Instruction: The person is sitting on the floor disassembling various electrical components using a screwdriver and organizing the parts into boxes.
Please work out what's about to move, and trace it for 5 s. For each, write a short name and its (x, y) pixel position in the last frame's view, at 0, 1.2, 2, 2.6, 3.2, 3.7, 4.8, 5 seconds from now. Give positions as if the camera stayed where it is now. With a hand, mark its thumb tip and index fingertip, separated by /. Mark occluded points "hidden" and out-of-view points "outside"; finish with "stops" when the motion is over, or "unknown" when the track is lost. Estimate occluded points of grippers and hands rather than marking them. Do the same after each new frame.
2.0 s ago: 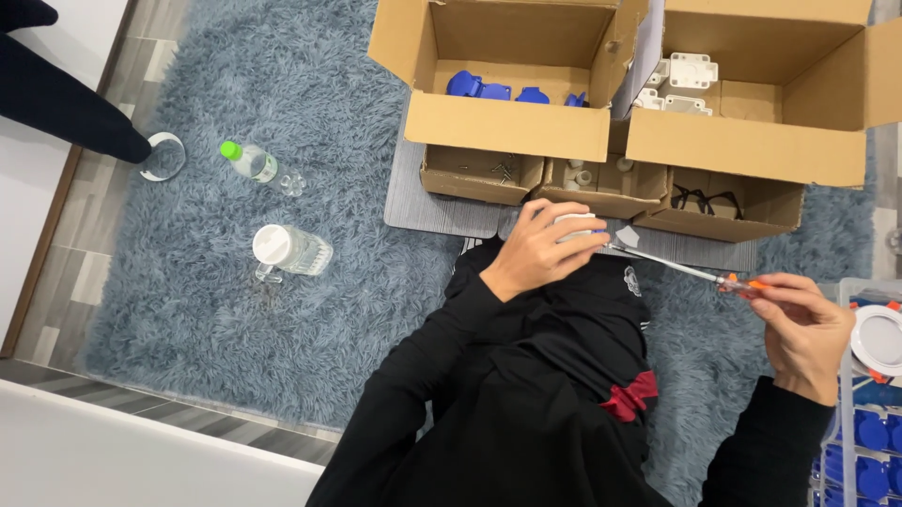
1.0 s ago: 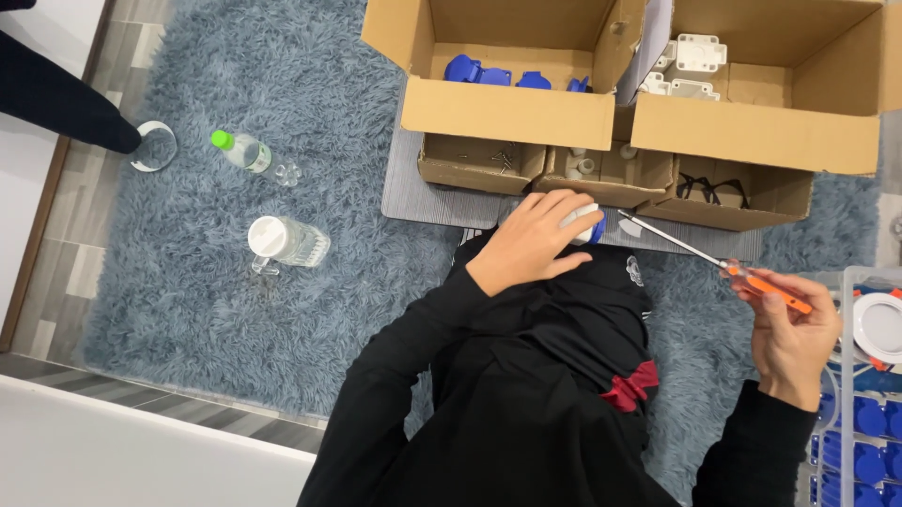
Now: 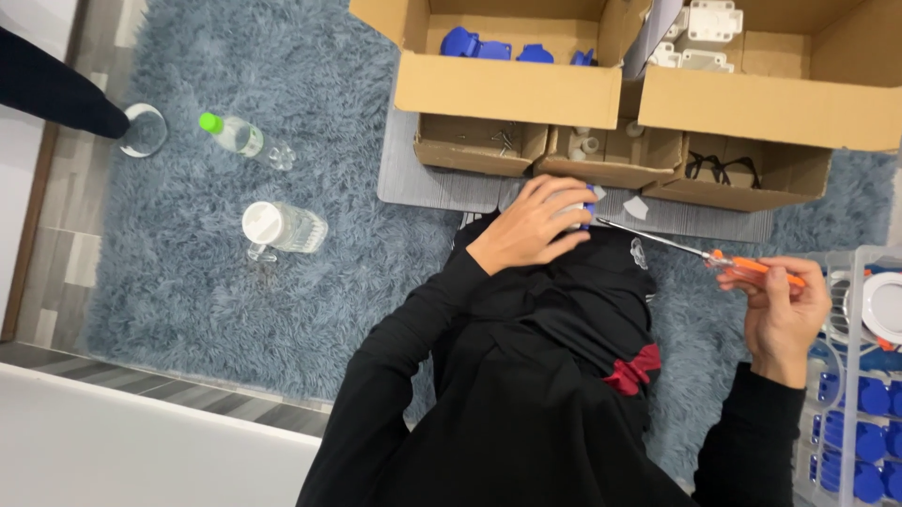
orange-handled screwdriver: (700, 253) (679, 249) (674, 249) (675, 249) (676, 246) (680, 247) (693, 269) (626, 285)
left hand: (585, 237)/(585, 217) (576, 233)/(588, 215) (574, 232)/(588, 219) (573, 231)/(582, 221) (573, 228)/(584, 218) (575, 230)/(585, 218) (564, 214)/(569, 207) (513, 171)/(519, 163)
right hand: (776, 268)/(773, 264) (737, 253)/(731, 257) (726, 266)/(734, 244) (717, 274)/(730, 252) (721, 273)/(735, 250) (723, 274)/(738, 246) (740, 287)/(740, 271) (669, 298)/(665, 281)

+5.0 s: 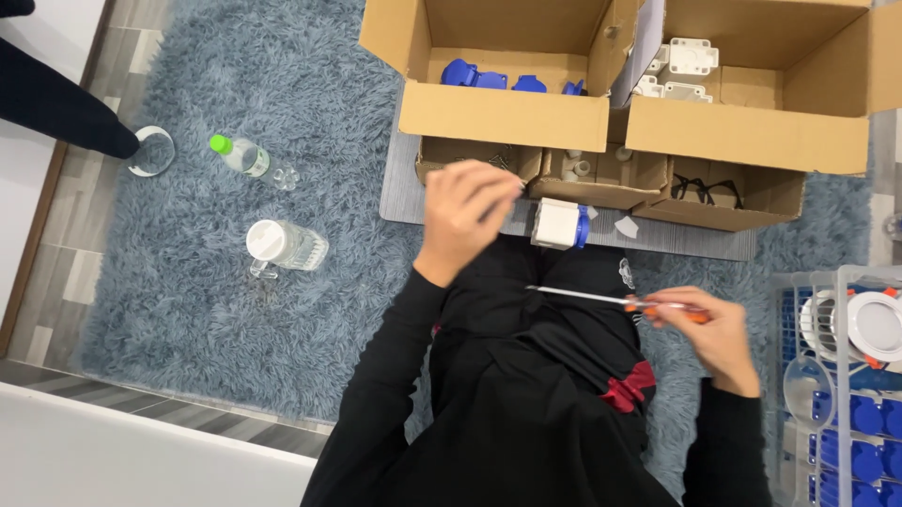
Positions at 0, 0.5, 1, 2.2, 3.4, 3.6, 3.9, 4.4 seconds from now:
orange-handled screwdriver: (620, 301) (548, 328) (535, 335) (543, 344) (597, 325) (642, 319) (643, 283) (630, 271)
blue socket with flip lid: (582, 227) (582, 227) (583, 220) (567, 220) (521, 228) stops
left hand: (510, 190)/(516, 183) (520, 183)/(513, 187) (561, 250)/(593, 225) (574, 252)/(589, 212) (503, 218)/(518, 205) (484, 207)/(511, 194) (484, 206)/(514, 196) (502, 204)/(524, 202)
right hand: (661, 312)/(657, 297) (580, 341)/(576, 329) (562, 360)/(555, 339) (563, 361)/(565, 345) (626, 353)/(608, 327) (674, 358)/(664, 316) (675, 324)/(687, 287) (663, 297)/(682, 275)

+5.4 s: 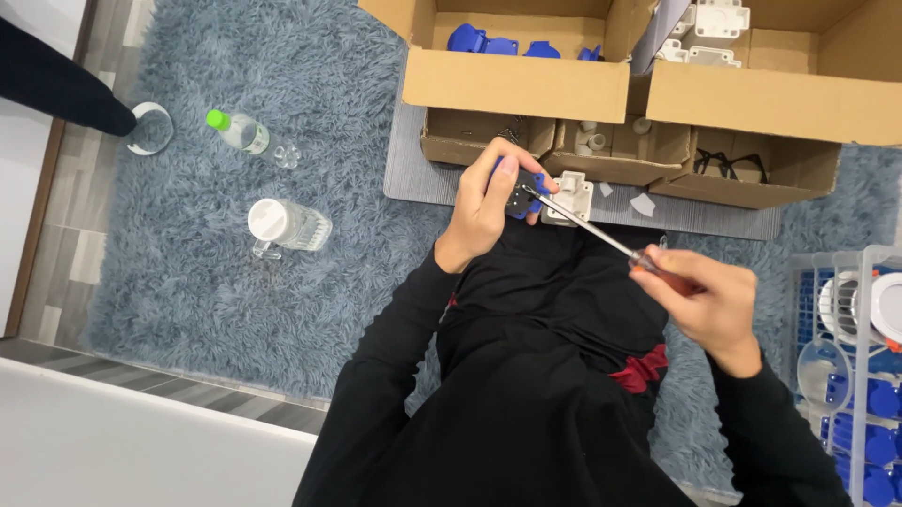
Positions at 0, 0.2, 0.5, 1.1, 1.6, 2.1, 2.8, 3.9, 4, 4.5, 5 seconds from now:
orange-handled screwdriver: (615, 244) (614, 243) (614, 246) (614, 243) (613, 242) (610, 242) (605, 246) (591, 247) (586, 253) (548, 316) (559, 320)
blue socket with flip lid: (523, 193) (520, 193) (516, 198) (515, 183) (516, 186) (522, 190) (514, 177) (517, 178) (512, 182) (505, 203) (566, 251)
left hand: (513, 163)/(530, 173) (512, 166)/(530, 173) (510, 172)/(527, 178) (507, 160)/(526, 163) (517, 157)/(534, 171) (515, 156)/(534, 170) (496, 145)/(520, 154) (506, 141)/(533, 155) (508, 146)/(531, 161) (532, 231)/(523, 172) (553, 217)/(589, 228)
right hand: (639, 275)/(658, 256) (643, 276)/(661, 252) (646, 286)/(654, 256) (645, 273)/(663, 248) (651, 257)/(663, 256) (640, 264)/(654, 258) (632, 272)/(647, 257) (609, 280)/(615, 250) (612, 285)/(609, 246) (573, 331)/(566, 312) (554, 286)/(596, 228)

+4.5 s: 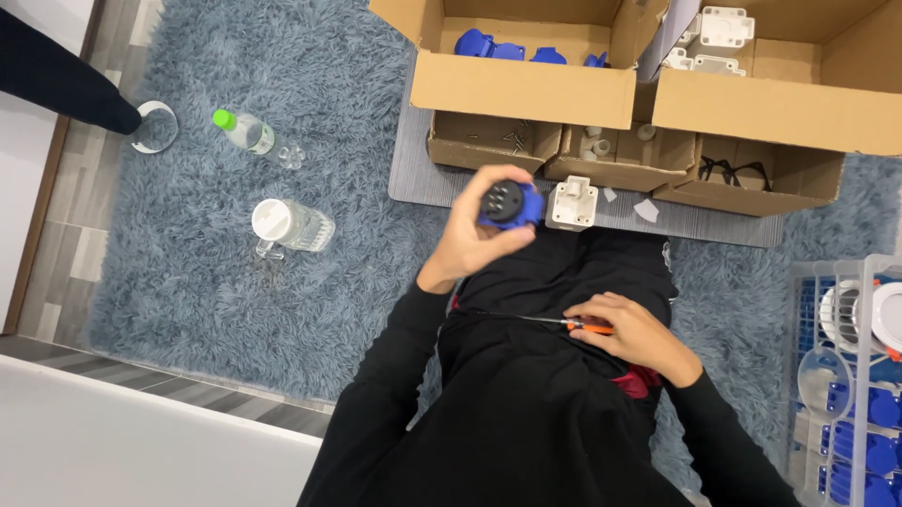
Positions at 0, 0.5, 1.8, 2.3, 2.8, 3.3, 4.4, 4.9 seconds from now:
blue socket with flip lid: (510, 206) (568, 255) (575, 265) (571, 256) (570, 260) (570, 261) (584, 241) (586, 115)
left hand: (536, 234)/(528, 176) (557, 221)/(592, 232) (565, 227)/(587, 264) (565, 229)/(599, 233) (553, 224)/(580, 232) (558, 228)/(586, 245) (598, 281)/(594, 205) (591, 138)/(586, 85)
right hand: (574, 336)/(568, 317) (557, 290)/(599, 233) (653, 254)/(607, 256) (554, 277)/(594, 224) (557, 296)/(590, 234) (603, 301)/(602, 237) (613, 247)/(620, 217) (623, 258)/(636, 228)

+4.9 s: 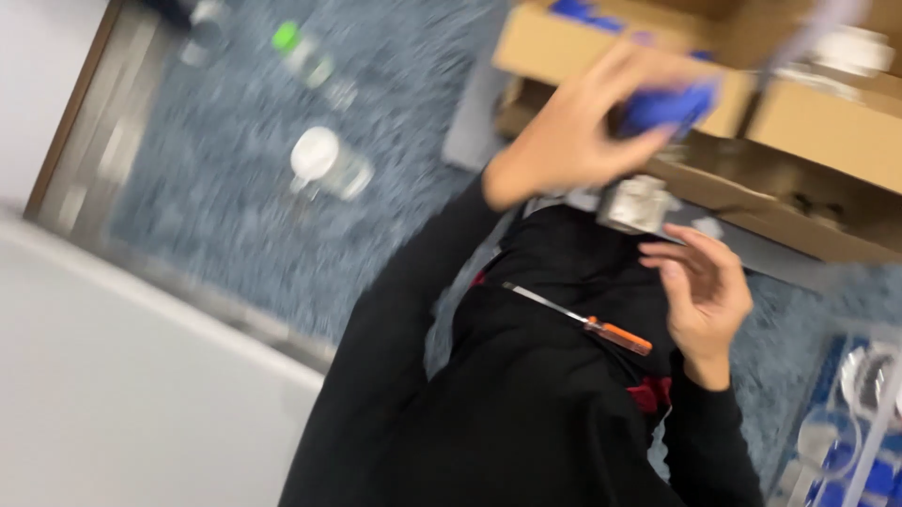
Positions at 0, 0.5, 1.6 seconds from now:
blue socket with flip lid: (667, 108) hidden (690, 34)
left hand: (672, 131)/(688, 72) (418, 98)/(393, 77) (384, 164)/(304, 151)
right hand: (668, 265)/(690, 236) (618, 283)/(618, 267) (601, 302)/(594, 293)

